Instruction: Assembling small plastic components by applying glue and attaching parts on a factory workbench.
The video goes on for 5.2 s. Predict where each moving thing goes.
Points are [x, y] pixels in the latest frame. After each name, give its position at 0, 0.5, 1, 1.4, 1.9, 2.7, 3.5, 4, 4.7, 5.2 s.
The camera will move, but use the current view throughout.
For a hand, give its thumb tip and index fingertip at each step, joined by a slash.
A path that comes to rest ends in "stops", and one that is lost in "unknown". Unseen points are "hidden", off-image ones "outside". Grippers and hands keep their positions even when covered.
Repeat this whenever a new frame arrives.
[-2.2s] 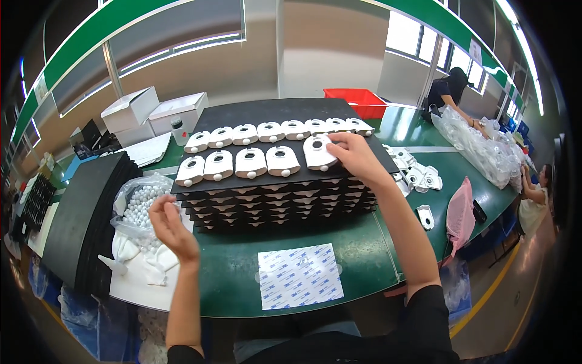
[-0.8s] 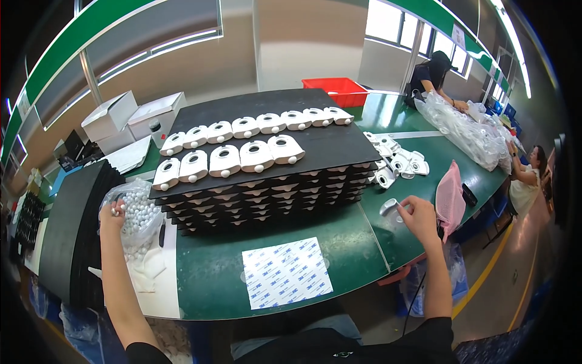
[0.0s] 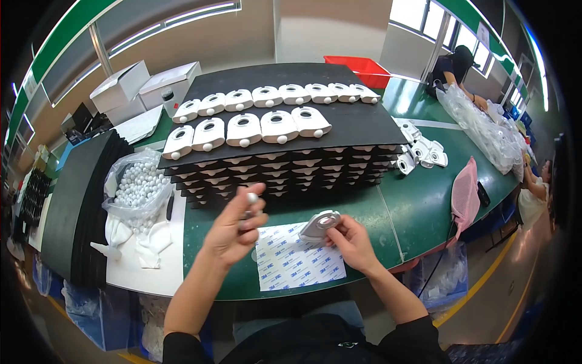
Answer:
white plastic housing: [319, 227] [312, 231] [324, 227] [332, 220] [332, 223] [346, 117] [341, 121] stops
white plastic housing: hidden hidden hidden hidden hidden hidden [401, 163] [395, 211] [328, 224] [311, 231]
handful of small white balls: [246, 217] [268, 230] [273, 236] [285, 230] [284, 232] [277, 230] [271, 228] stops
small white ball: [252, 197] [284, 204] [293, 211] [307, 225] [309, 230] hidden [350, 133] stops
left hand: [238, 189]/[260, 189] [280, 206]/[288, 202] [289, 214]/[294, 205] [304, 228]/[305, 223] [305, 231]/[305, 229] [280, 205]/[292, 216] [273, 202]/[285, 209] [284, 211]/[288, 201] [284, 210]/[286, 208] [282, 207]/[288, 203]
right hand: [331, 232]/[329, 227] [324, 235]/[322, 229] [328, 231]/[325, 224] [339, 222]/[334, 216] [338, 222]/[334, 221] [359, 124]/[359, 110] [413, 177]/[403, 161] [407, 218]/[399, 201] [341, 229]/[338, 223] [322, 235]/[320, 229]

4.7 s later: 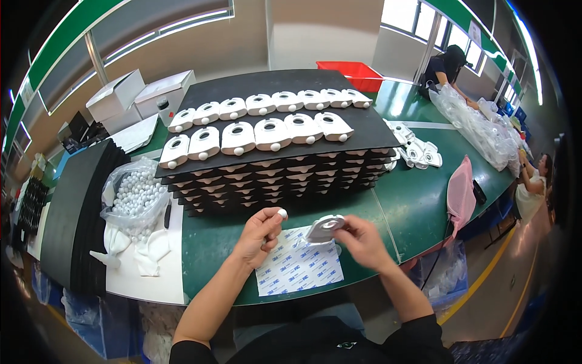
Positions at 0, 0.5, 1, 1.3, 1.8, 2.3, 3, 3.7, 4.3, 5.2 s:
white plastic housing: [325, 228] [308, 236] [315, 236] [326, 224] [324, 227] [338, 195] [358, 125] stops
white plastic housing: hidden hidden hidden hidden hidden hidden hidden [402, 181] [390, 204] [308, 239]
handful of small white balls: [266, 240] [267, 239] [271, 229] [277, 234] [279, 236] [279, 233] [266, 238] stops
small white ball: [282, 214] [281, 211] [290, 218] [301, 229] [304, 234] [332, 193] [368, 135] stops
left hand: [280, 216]/[282, 214] [278, 213]/[284, 209] [289, 225]/[289, 212] [301, 237]/[300, 225] [304, 242]/[301, 231] [295, 239]/[296, 219] [274, 223]/[277, 210] [270, 207]/[276, 217] [273, 209]/[281, 203] [280, 214]/[285, 209]
right hand: [337, 232]/[334, 227] [318, 239]/[316, 234] [322, 237]/[319, 231] [333, 224]/[329, 221] [328, 228]/[323, 226] [346, 193]/[342, 183] [388, 115]/[388, 113] [408, 186]/[417, 164] [400, 209]/[402, 206] [319, 241]/[316, 234]

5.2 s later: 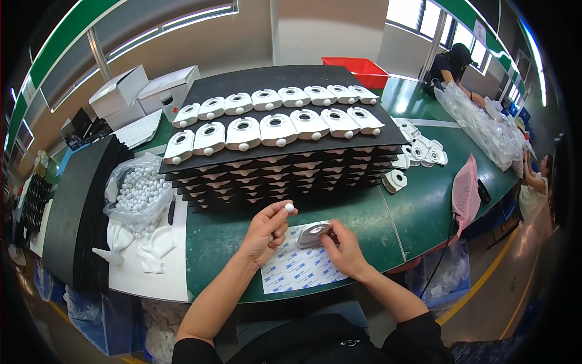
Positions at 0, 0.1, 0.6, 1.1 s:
white plastic housing: [313, 235] [309, 238] [341, 221] [323, 239]
small white ball: [289, 207] [289, 208] [298, 220] [303, 221]
left hand: [285, 210]/[291, 205] [286, 211]/[291, 204] [295, 218]/[299, 220] [302, 228]/[305, 216]
right hand: [324, 238]/[322, 231] [321, 239]/[319, 232] [342, 225]/[338, 217] [342, 251]/[341, 251]

